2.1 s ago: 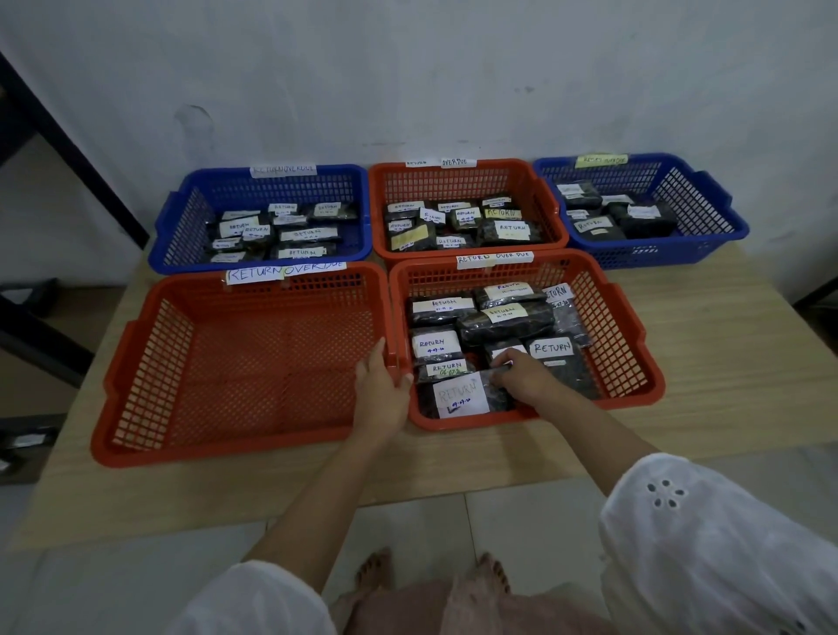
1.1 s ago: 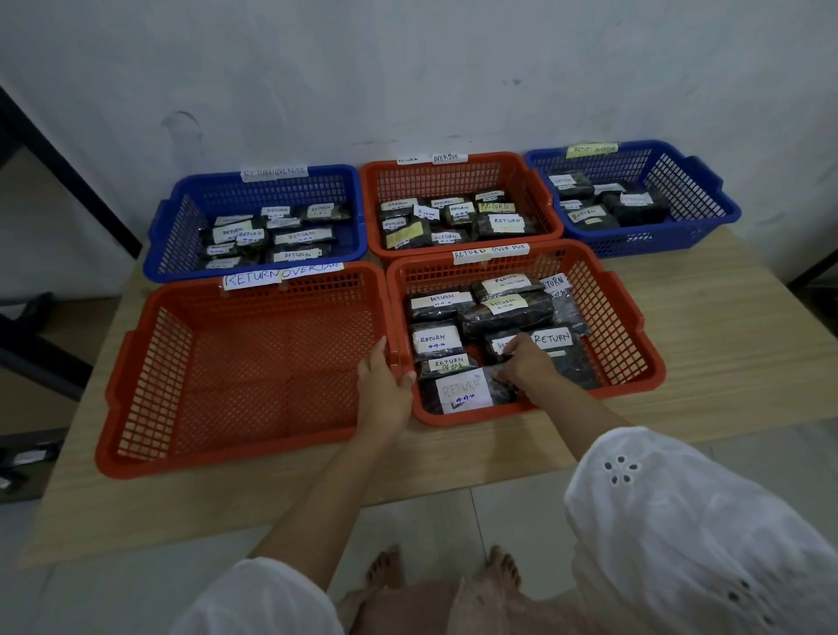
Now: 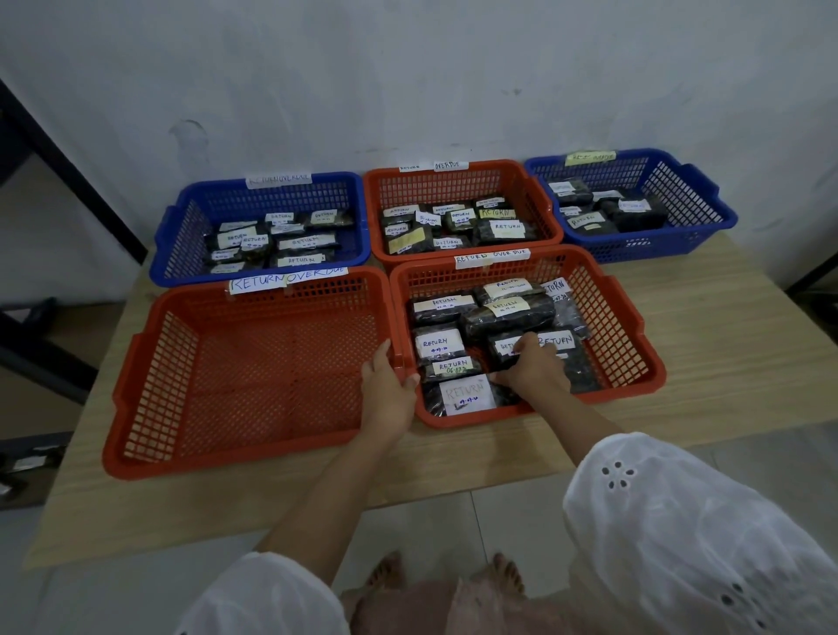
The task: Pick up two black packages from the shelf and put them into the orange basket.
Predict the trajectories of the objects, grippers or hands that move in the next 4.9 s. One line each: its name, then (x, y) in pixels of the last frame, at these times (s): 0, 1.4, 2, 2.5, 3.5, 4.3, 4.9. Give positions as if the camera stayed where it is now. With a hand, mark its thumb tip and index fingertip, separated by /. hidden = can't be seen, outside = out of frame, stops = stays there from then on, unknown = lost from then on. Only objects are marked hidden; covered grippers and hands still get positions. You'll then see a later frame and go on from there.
left hand: (413, 371)/(385, 336) (214, 513)/(225, 479) outside outside (52, 477)/(57, 465) (83, 441)/(72, 434) (85, 444)/(77, 437)
right hand: (491, 373)/(518, 350) (322, 464)/(346, 428) outside outside (72, 467)/(85, 456) (124, 425)/(137, 423) (115, 424)/(139, 417)

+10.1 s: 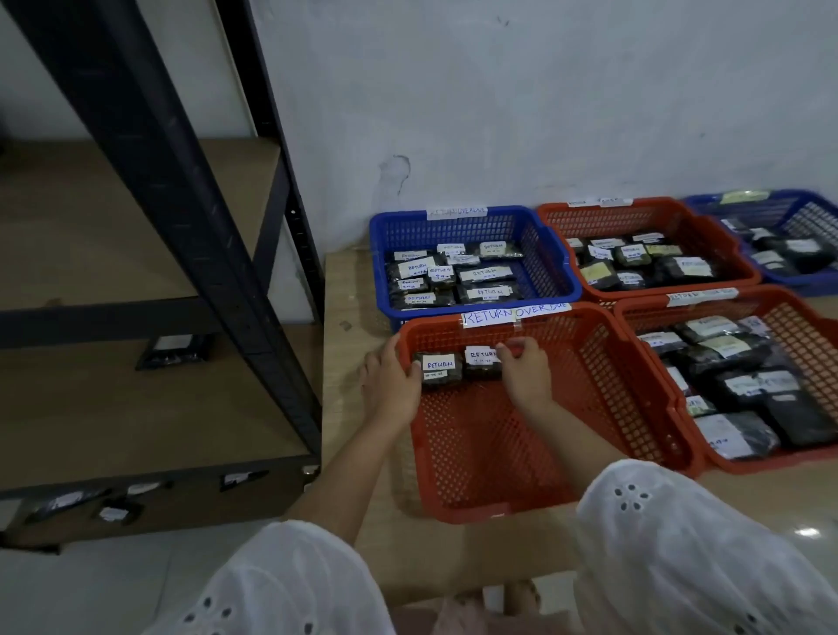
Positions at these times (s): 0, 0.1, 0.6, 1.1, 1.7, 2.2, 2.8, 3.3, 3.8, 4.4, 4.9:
flat glossy black package with RETURN label: (118, 512) (118, 512) (118, 512) (118, 512) (118, 512) (118, 512) (118, 512) (122, 514) (115, 516) outside outside
slim black package with RETURN label: (144, 487) (144, 487) (144, 487) (144, 487) (144, 487) (144, 487) (144, 487) (141, 488) (151, 485) (70, 563) outside
left hand: (414, 356)/(396, 328) (404, 356)/(396, 333) (307, 444)/(318, 416) outside outside outside (108, 508)/(103, 496) (121, 514)/(102, 502) (98, 515)/(101, 500) outside outside
right hand: (498, 341)/(508, 342) (493, 343)/(504, 339) (376, 423)/(395, 390) outside/(160, 560) outside outside/(17, 510) (143, 502)/(152, 489) (149, 480)/(159, 466) (153, 493)/(164, 482) (81, 560)/(81, 557) outside

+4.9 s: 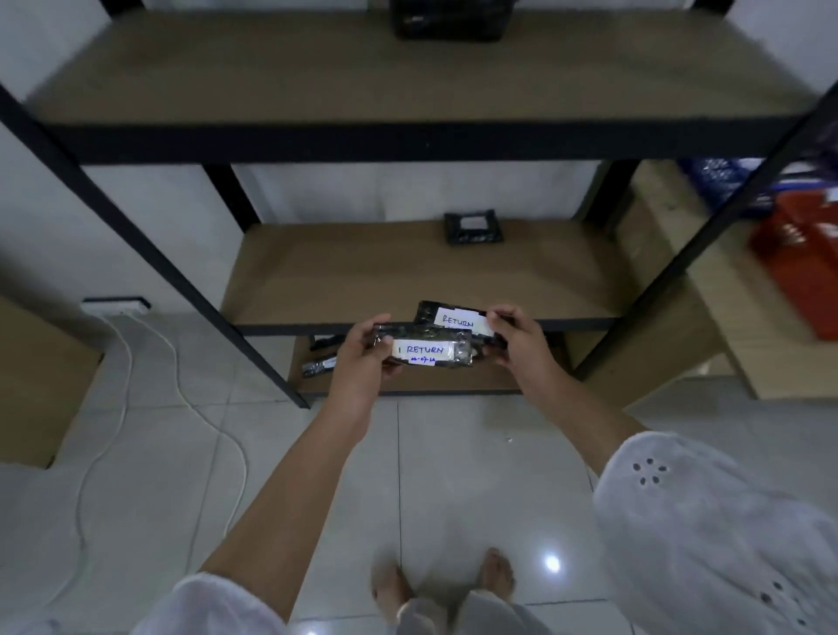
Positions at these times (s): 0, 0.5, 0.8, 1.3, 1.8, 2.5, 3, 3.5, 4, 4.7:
flat glossy black package with RETURN label: (423, 347) (749, 362) outside outside outside outside outside (796, 272) (824, 270) (824, 270)
slim black package with RETURN label: (460, 321) (756, 316) outside outside outside outside stops
left hand: (387, 342)/(391, 320) (665, 345)/(681, 319) outside outside outside outside (833, 224)/(814, 199) (814, 242)/(777, 228) (826, 238)/(797, 222) (810, 343)/(791, 314)
right hand: (487, 317)/(487, 316) (798, 303)/(810, 311) outside outside outside outside outside (816, 267)/(813, 277) outside outside

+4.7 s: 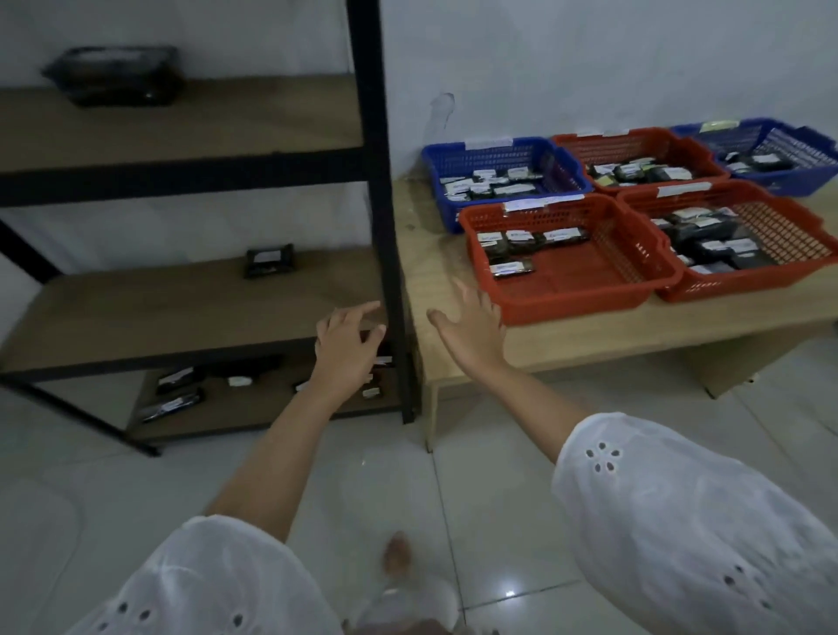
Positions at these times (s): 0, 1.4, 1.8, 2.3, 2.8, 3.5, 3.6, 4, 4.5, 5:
long shiny black package with RETURN label: (172, 405) (172, 405) (172, 405) (176, 403) (195, 396) (195, 400) (195, 402) (178, 425) (116, 367) (96, 323)
short olive-black package with RETURN label: (240, 381) (240, 381) (240, 381) (240, 381) (239, 380) (243, 385) (241, 390) (233, 408) (176, 330) (180, 278)
left hand: (379, 322)/(379, 300) (138, 401)/(145, 389) (183, 427)/(189, 420) (153, 411)/(140, 413) (179, 408)/(167, 401) (173, 406)/(167, 399) (170, 408)/(165, 402) (142, 429)/(140, 421) (48, 368)/(55, 360) (8, 320)/(13, 310)
right hand: (431, 308)/(455, 276) (157, 394)/(172, 377) (208, 409)/(217, 397) (215, 405)/(224, 396) (241, 389)/(246, 376) (243, 392)/(254, 384) (241, 396)/(247, 393) (237, 410)/(235, 415) (180, 322)/(178, 329) (183, 261)/(186, 279)

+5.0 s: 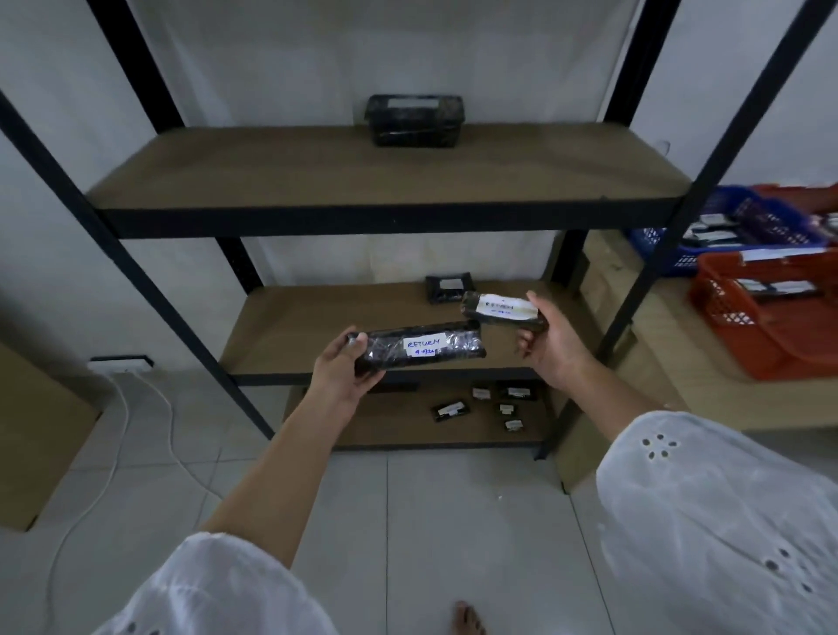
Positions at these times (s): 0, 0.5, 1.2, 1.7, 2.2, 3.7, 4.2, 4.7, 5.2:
long shiny black package with RETURN label: (419, 346) (589, 330) (821, 292) (795, 290) (776, 297) (781, 336) (756, 340) (788, 331) (788, 331)
short olive-black package with RETURN label: (504, 310) (689, 299) outside outside (800, 300) stops
left hand: (371, 339)/(366, 329) (529, 319)/(519, 307) (762, 280)/(748, 278) (753, 279)/(729, 280) (750, 285)/(729, 288) (744, 304)/(710, 294) (745, 302)/(715, 295) (764, 294)/(733, 285) (786, 383)/(780, 360)
right hand: (527, 296)/(510, 311) (718, 275)/(696, 295) outside outside (803, 288)/(791, 303) (807, 329)/(806, 326) (790, 324)/(794, 323) (837, 301)/outside outside

